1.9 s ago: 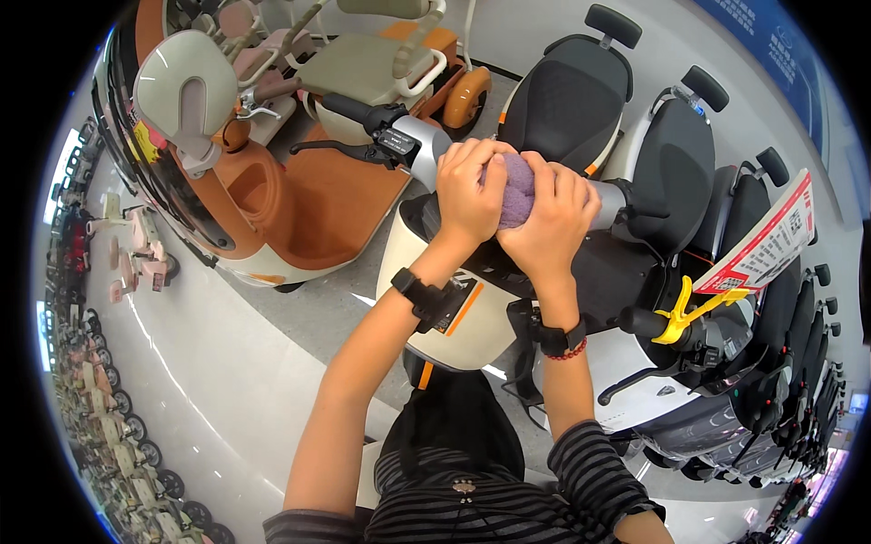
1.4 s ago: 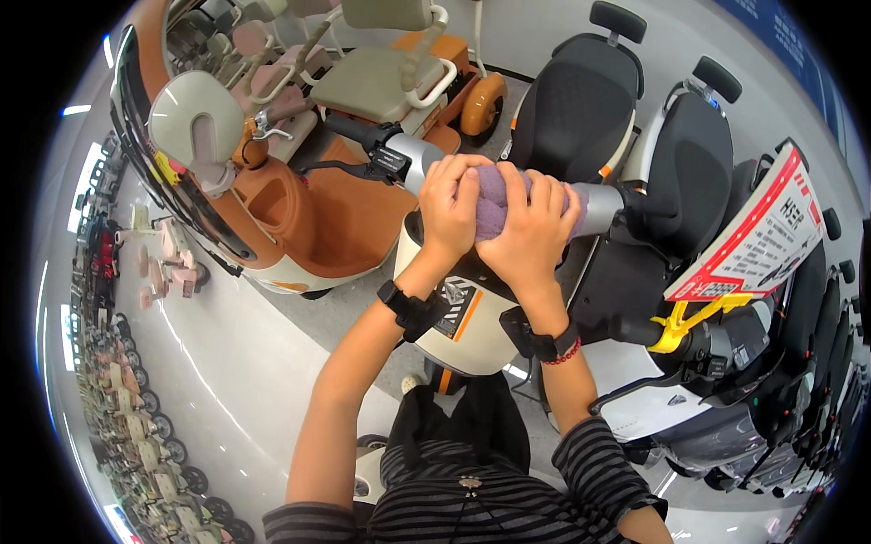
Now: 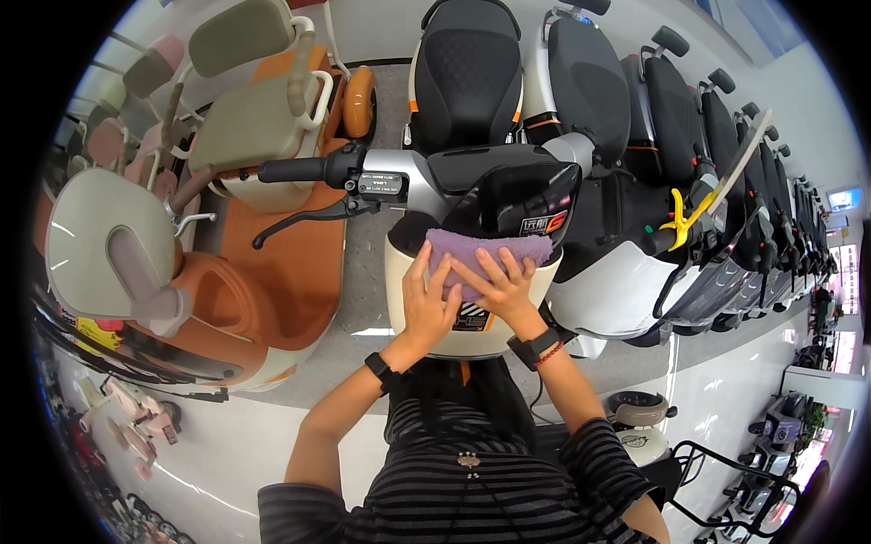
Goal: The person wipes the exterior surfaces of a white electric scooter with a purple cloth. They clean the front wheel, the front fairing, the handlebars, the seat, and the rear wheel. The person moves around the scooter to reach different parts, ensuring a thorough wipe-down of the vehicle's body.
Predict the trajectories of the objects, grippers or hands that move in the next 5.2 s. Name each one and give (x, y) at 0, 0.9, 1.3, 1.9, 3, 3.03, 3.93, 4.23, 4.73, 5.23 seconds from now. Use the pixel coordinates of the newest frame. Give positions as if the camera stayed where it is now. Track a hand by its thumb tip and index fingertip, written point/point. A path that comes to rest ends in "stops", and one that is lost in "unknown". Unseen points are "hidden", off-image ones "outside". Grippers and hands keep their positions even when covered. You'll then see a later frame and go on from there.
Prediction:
purple cloth: (483, 258) (560, 243) (552, 252) (524, 278) (528, 292) (528, 292) (483, 290) (476, 289) (492, 299) (486, 290)
left hand: (453, 284)/(445, 254) (548, 147)/(525, 153) (548, 148)/(523, 160) (553, 158)/(519, 166) (566, 154)/(535, 155) (566, 154)/(534, 154) (560, 148)/(529, 148) (562, 155)/(531, 154) stops
right hand: (465, 275)/(452, 259) (566, 234)/(553, 223) (551, 242)/(543, 233) (534, 270)/(536, 258) (531, 297)/(528, 269) (532, 297)/(527, 271) (488, 318)/(488, 279) (482, 312)/(493, 268) (505, 306)/(511, 280) (498, 305)/(504, 275)

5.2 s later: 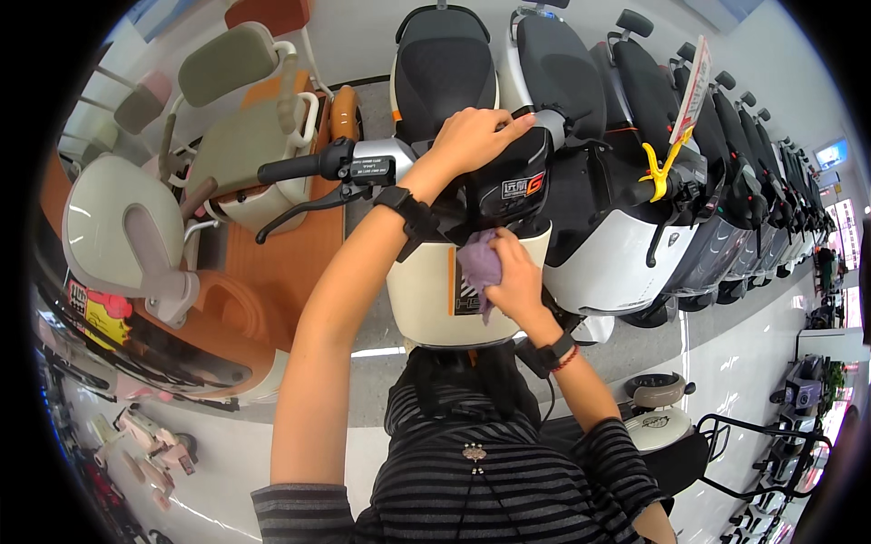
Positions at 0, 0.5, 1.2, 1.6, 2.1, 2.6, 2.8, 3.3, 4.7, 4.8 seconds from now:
purple cloth: (479, 265) (549, 252) (523, 115) (537, 103) (566, 105) (556, 103) (568, 108) (561, 110) (539, 97) (541, 96)
left hand: (531, 122)/(507, 134) (522, 118)/(502, 137) (511, 123)/(490, 133) (509, 122)/(489, 132) (510, 122)/(491, 134) (503, 120)/(485, 134) (505, 120)/(486, 133) (509, 121)/(490, 135) (496, 116)/(475, 130) (496, 117)/(474, 129)
right hand: (493, 278)/(494, 248) (552, 249)/(559, 214) (525, 111)/(524, 97) (539, 103)/(541, 93) (565, 107)/(570, 99) (558, 102)/(566, 104) (564, 100)/(568, 101) (556, 101)/(565, 103) (542, 103)/(541, 95) (545, 103)/(547, 93)

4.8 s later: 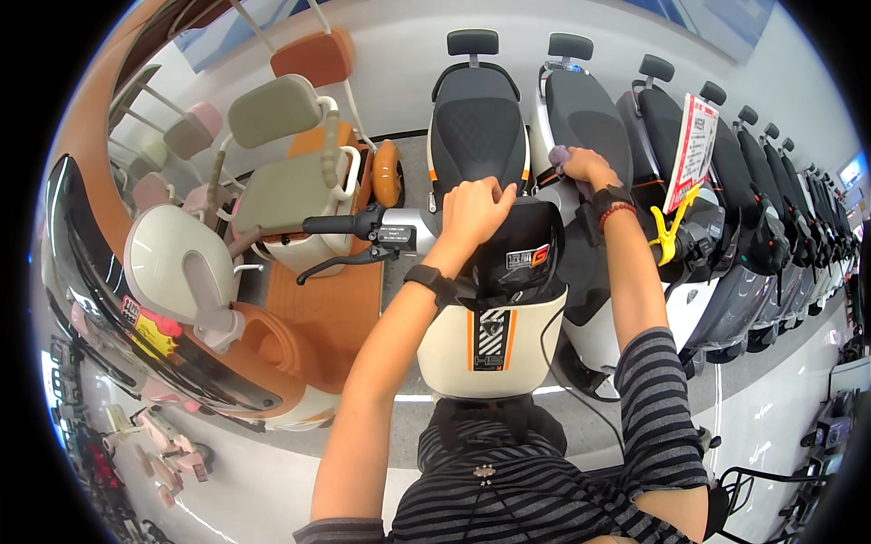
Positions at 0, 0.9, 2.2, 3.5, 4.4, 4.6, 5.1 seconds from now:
purple cloth: (562, 159) (587, 228) (622, 214) (390, 204) (360, 242) (359, 246) (414, 291)
left hand: (512, 188)/(495, 199) (517, 190)/(496, 202) (521, 190)/(503, 202) (321, 230)/(326, 230) (343, 254)/(345, 269) (332, 249)/(333, 257) (327, 239)/(329, 248)
right hand: (566, 166)/(568, 155) (587, 225)/(599, 214) (633, 199)/(639, 197) (359, 204)/(377, 190) (340, 266)/(342, 249) (347, 272)/(337, 249) (418, 310)/(408, 286)

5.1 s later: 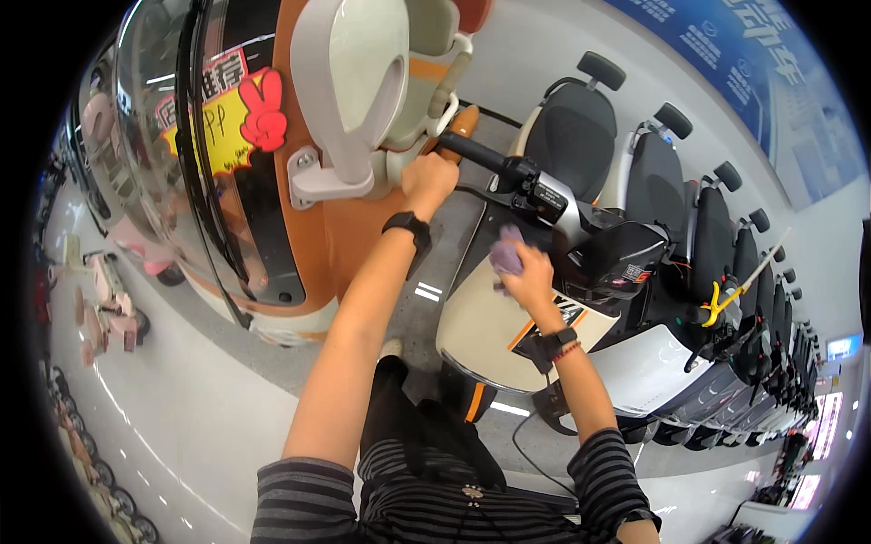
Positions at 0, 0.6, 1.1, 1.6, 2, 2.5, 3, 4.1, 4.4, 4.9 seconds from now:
purple cloth: (506, 254) (494, 226) (498, 253) (503, 214) (500, 218) (493, 222) (570, 168) (487, 144) (481, 149) (511, 187)
left hand: (447, 161)/(435, 171) (461, 180)/(445, 188) (459, 169)/(448, 181) (458, 173)/(448, 183) (459, 174)/(447, 183) (454, 175)/(439, 149) (451, 180)/(443, 152) (448, 172)/(428, 137) (429, 176)/(423, 150) (434, 154)/(441, 167)
right hand: (500, 274)/(504, 247) (524, 201)/(511, 203) (502, 227)/(512, 220) (486, 217)/(496, 193) (490, 200)/(503, 188) (496, 205)/(510, 195) (561, 141)/(582, 142) (455, 160)/(454, 152) (455, 185)/(451, 167) (475, 191)/(481, 180)

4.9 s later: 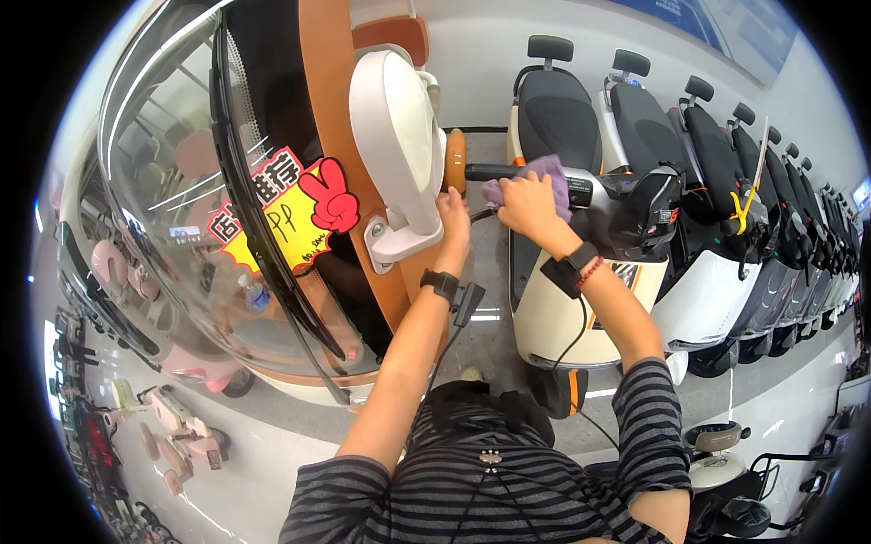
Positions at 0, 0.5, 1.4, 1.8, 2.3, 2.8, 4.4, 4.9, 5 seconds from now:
purple cloth: (533, 186) (535, 245) (521, 254) (580, 247) (582, 250) (562, 238) (606, 273) (636, 287) (641, 287)
left hand: (453, 185)/(462, 194) (458, 196)/(465, 202) (473, 279)/(468, 266) (548, 279)/(544, 249) (541, 282)/(540, 255) (523, 276)/(509, 248) (588, 295)/(597, 257) (609, 308)/(617, 274) (613, 310)/(624, 277)
right hand: (506, 203)/(506, 191) (563, 235)/(549, 227) (512, 253)/(514, 242) (573, 258)/(579, 235) (541, 242)/(555, 227) (517, 244)/(528, 240) (609, 301)/(605, 274) (640, 294)/(635, 272) (647, 291)/(642, 270)

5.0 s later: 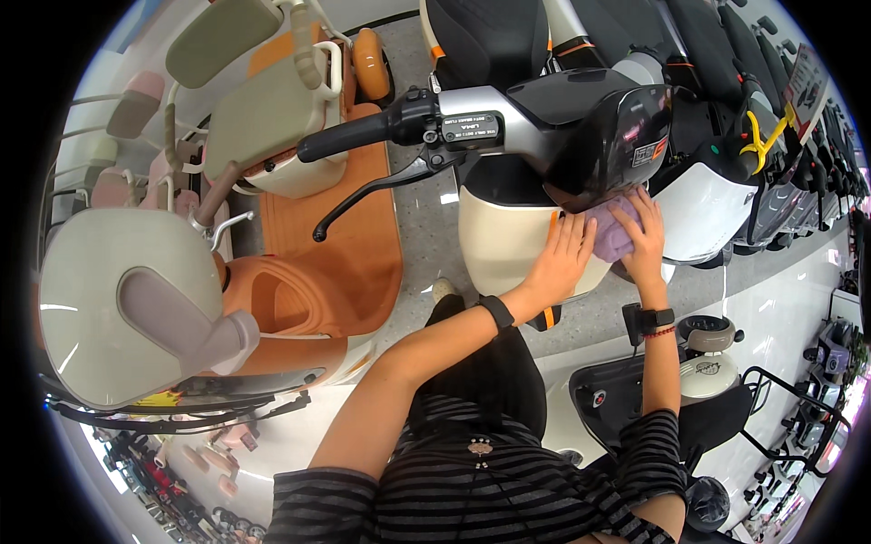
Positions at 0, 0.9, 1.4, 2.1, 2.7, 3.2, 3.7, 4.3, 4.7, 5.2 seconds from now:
purple cloth: (612, 228) (641, 194) (643, 197) (645, 201) (477, 273) (523, 302) (474, 202) (460, 285) (517, 350) (479, 199)
left hand: (574, 259)/(587, 219) (634, 253)/(637, 214) (648, 229)/(644, 201) (632, 266)/(636, 234) (482, 307)/(464, 295) (497, 313)/(496, 273) (466, 203)/(458, 184) (472, 295)/(466, 290) (500, 355)/(499, 338) (465, 196)/(462, 173)
right hand: (621, 232)/(612, 207) (647, 185)/(639, 176) (632, 157)/(623, 140) (643, 215)/(643, 199) (471, 289)/(466, 273) (532, 301)/(530, 287) (482, 222)/(477, 195) (461, 298)/(467, 285) (517, 343)/(524, 336) (480, 217)/(492, 194)

